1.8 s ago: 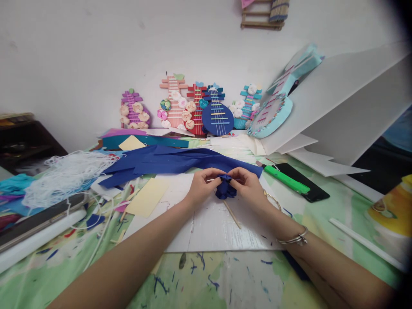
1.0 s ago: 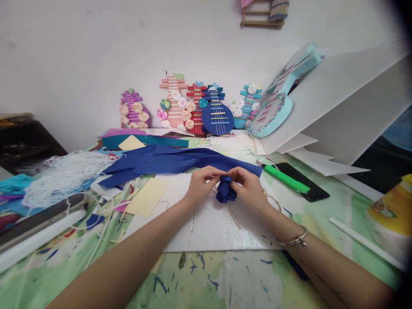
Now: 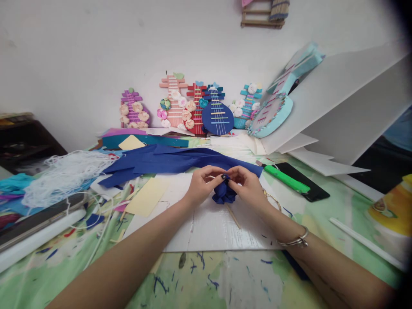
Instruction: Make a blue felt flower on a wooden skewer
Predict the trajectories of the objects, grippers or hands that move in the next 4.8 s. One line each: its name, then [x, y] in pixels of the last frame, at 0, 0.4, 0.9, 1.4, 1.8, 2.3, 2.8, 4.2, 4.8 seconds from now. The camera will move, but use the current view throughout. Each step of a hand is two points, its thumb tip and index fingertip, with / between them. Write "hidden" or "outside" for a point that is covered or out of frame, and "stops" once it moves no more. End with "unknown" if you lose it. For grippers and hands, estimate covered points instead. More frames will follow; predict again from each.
left hand: [225, 177]/[225, 174] [226, 179]/[224, 177] [225, 180]/[225, 176] [226, 182]/[228, 175] [222, 181]/[226, 176] [221, 180]/[225, 175] [219, 184]/[221, 188] [226, 182]/[224, 179] [227, 189]/[221, 184]
right hand: [229, 181]/[226, 176] [228, 181]/[227, 176] [227, 183]/[227, 179] [228, 184]/[228, 180] [230, 183]/[230, 182] [232, 182]/[229, 180] [232, 184]/[231, 183] [232, 183]/[227, 178] [233, 185]/[223, 179]

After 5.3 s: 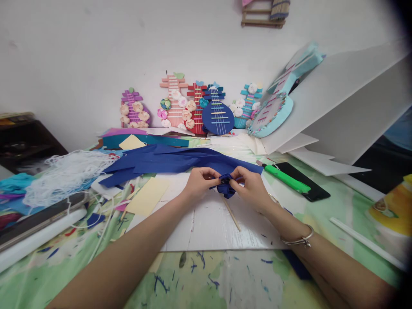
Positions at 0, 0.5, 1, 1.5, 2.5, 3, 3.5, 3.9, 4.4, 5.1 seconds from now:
left hand: [225, 181]/[220, 179] [226, 182]/[221, 176] [222, 180]/[216, 174] [222, 179]/[223, 178] [221, 186]/[226, 181] [221, 181]/[222, 182] [223, 185]/[220, 183] [218, 178]/[214, 174] [220, 180]/[222, 174] [220, 177]/[218, 177]
right hand: [232, 181]/[231, 182] [231, 179]/[228, 178] [232, 177]/[225, 177] [231, 179]/[225, 176] [232, 184]/[224, 177] [229, 185]/[223, 178] [232, 184]/[227, 184] [229, 181]/[228, 170] [231, 182]/[225, 173] [226, 178]/[224, 177]

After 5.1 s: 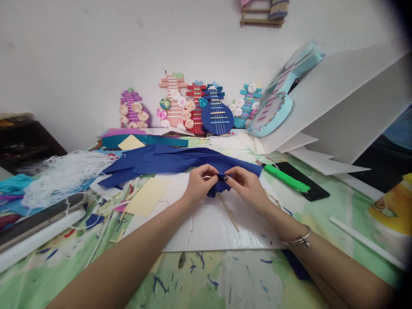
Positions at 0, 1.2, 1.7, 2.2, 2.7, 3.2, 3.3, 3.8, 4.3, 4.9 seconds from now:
left hand: [220, 177]/[218, 176] [224, 183]/[222, 180] [220, 183]/[219, 182] [219, 185]/[220, 183] [217, 182]/[217, 170] [223, 178]/[222, 173] [223, 179]/[221, 176] [220, 180]/[218, 179] [220, 179]/[219, 177] [235, 195]/[230, 175]
right hand: [225, 178]/[224, 177] [229, 182]/[229, 182] [232, 185]/[230, 183] [232, 184]/[227, 184] [230, 181]/[224, 176] [231, 178]/[227, 179] [231, 178]/[228, 179] [228, 176]/[228, 176] [231, 183]/[225, 178] [229, 180]/[226, 177]

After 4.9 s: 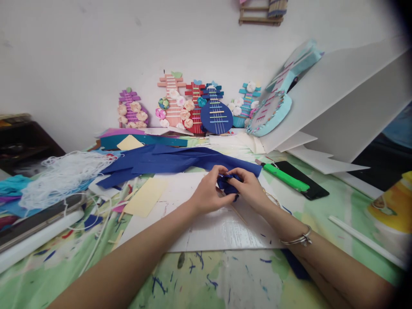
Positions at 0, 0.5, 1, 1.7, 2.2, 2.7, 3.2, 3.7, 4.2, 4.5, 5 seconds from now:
left hand: [234, 195]/[229, 175] [224, 190]/[228, 174] [221, 178]/[226, 170] [227, 185]/[235, 180] [221, 173]/[220, 168] [228, 177]/[225, 179] [226, 178]/[226, 182] [223, 187]/[226, 183] [224, 190]/[227, 186] [225, 184]/[227, 180] [222, 187]/[224, 181]

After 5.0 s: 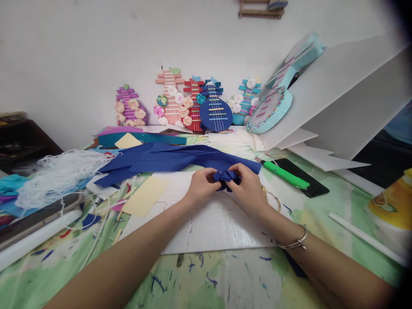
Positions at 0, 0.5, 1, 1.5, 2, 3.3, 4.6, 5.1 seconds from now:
left hand: [221, 185]/[223, 179] [220, 186]/[224, 173] [223, 185]/[223, 171] [222, 173]/[220, 172] [219, 173]/[219, 170] [224, 177]/[217, 167] [223, 183]/[222, 171] [224, 185]/[223, 172]

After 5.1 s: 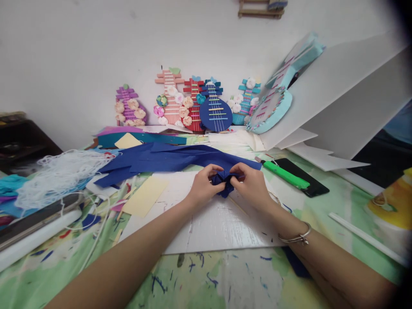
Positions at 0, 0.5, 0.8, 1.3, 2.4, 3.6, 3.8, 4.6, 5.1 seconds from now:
left hand: [224, 185]/[223, 172] [225, 182]/[222, 173] [226, 182]/[225, 173] [225, 180]/[227, 174] [221, 179]/[224, 176] stops
right hand: [234, 178]/[228, 174] [232, 179]/[227, 176] [234, 177]/[228, 173] [232, 177]/[227, 174] [230, 179]/[227, 177] [227, 176]/[225, 175] [227, 174]/[227, 177] [230, 177]/[228, 177] [226, 179]/[225, 169]

